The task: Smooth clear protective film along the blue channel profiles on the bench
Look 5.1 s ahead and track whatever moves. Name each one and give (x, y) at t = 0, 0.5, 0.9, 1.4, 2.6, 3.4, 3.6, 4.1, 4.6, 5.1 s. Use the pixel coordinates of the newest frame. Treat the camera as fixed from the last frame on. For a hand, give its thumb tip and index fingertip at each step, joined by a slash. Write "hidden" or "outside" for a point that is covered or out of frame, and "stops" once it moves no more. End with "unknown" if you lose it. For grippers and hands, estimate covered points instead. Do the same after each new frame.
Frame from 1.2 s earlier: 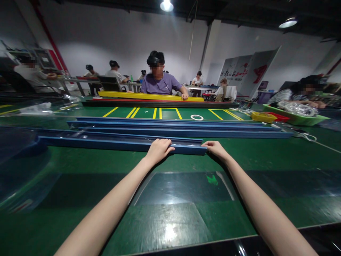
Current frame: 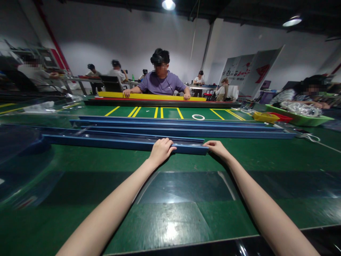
left hand: (176, 147)/(172, 147) (176, 147)/(171, 147) (176, 147)/(171, 146) (177, 148)/(170, 147) (177, 148)/(169, 148) (174, 149)/(170, 145) (171, 149)/(167, 143) (165, 148)/(160, 145) stops
right hand: (203, 146)/(203, 148) (203, 146)/(203, 147) (203, 146)/(203, 148) (206, 141)/(205, 147) (203, 145)/(203, 148) (208, 139)/(206, 142) (207, 132)/(204, 135) (183, 136)/(185, 142) stops

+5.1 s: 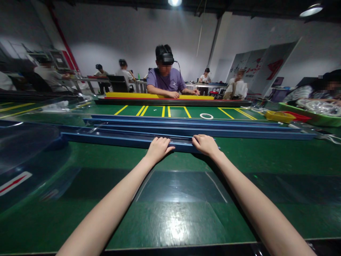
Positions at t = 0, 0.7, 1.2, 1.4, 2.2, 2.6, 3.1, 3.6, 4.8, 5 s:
long blue channel profile with clear film: (129, 140) (137, 142) (137, 141) (137, 141) (137, 141) (136, 141) (141, 142) (147, 142) stops
right hand: (193, 138)/(195, 142) (207, 141)/(206, 141) (207, 140)/(207, 144) (207, 140)/(207, 143) (206, 140)/(207, 142) (189, 139)/(191, 141) (196, 140)/(197, 143) (205, 141)/(204, 141) stops

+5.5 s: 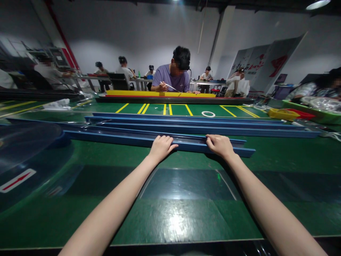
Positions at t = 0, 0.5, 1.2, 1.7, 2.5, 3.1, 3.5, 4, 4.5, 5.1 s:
left hand: (178, 146)/(171, 144) (177, 145)/(172, 143) (177, 144)/(172, 144) (178, 145)/(172, 143) (178, 145)/(171, 143) (178, 144)/(172, 143) (178, 145)/(179, 142) stops
right hand: (208, 139)/(206, 138) (208, 139)/(205, 138) (207, 138)/(205, 134) (200, 139)/(203, 145) (200, 138)/(203, 145) (200, 139)/(202, 145) (191, 138)/(193, 141) stops

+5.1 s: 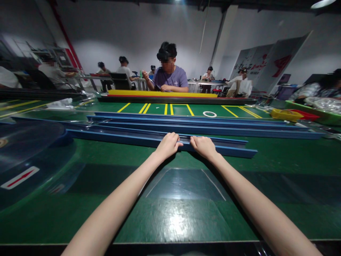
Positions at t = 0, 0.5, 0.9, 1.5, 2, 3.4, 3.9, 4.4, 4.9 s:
long blue channel profile with clear film: (151, 140) (150, 140) (151, 140) (162, 141) (162, 141) (163, 141) (168, 141) (172, 143) (172, 143)
left hand: (182, 143)/(179, 143) (182, 144)/(177, 144) (181, 145)/(174, 142) (180, 146)/(173, 143) (180, 145)/(173, 144) (180, 146)/(172, 142) (179, 146)/(173, 142) (180, 146)/(175, 143) (180, 145)/(173, 145)
right hand: (191, 138)/(193, 143) (191, 138)/(194, 143) (193, 138)/(195, 143) (214, 138)/(217, 147) (214, 138)/(216, 147) (196, 138)/(198, 139) (207, 140)/(206, 140) (215, 140)/(213, 138) (215, 140)/(213, 138)

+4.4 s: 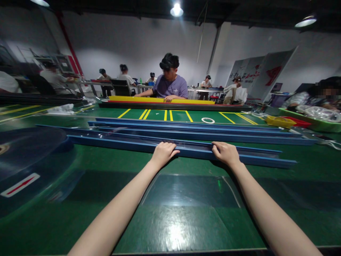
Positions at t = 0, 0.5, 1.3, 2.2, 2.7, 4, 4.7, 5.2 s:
long blue channel profile with clear film: (172, 149) (171, 148) (171, 148) (171, 148) (172, 149) (173, 148) (174, 148) (185, 150)

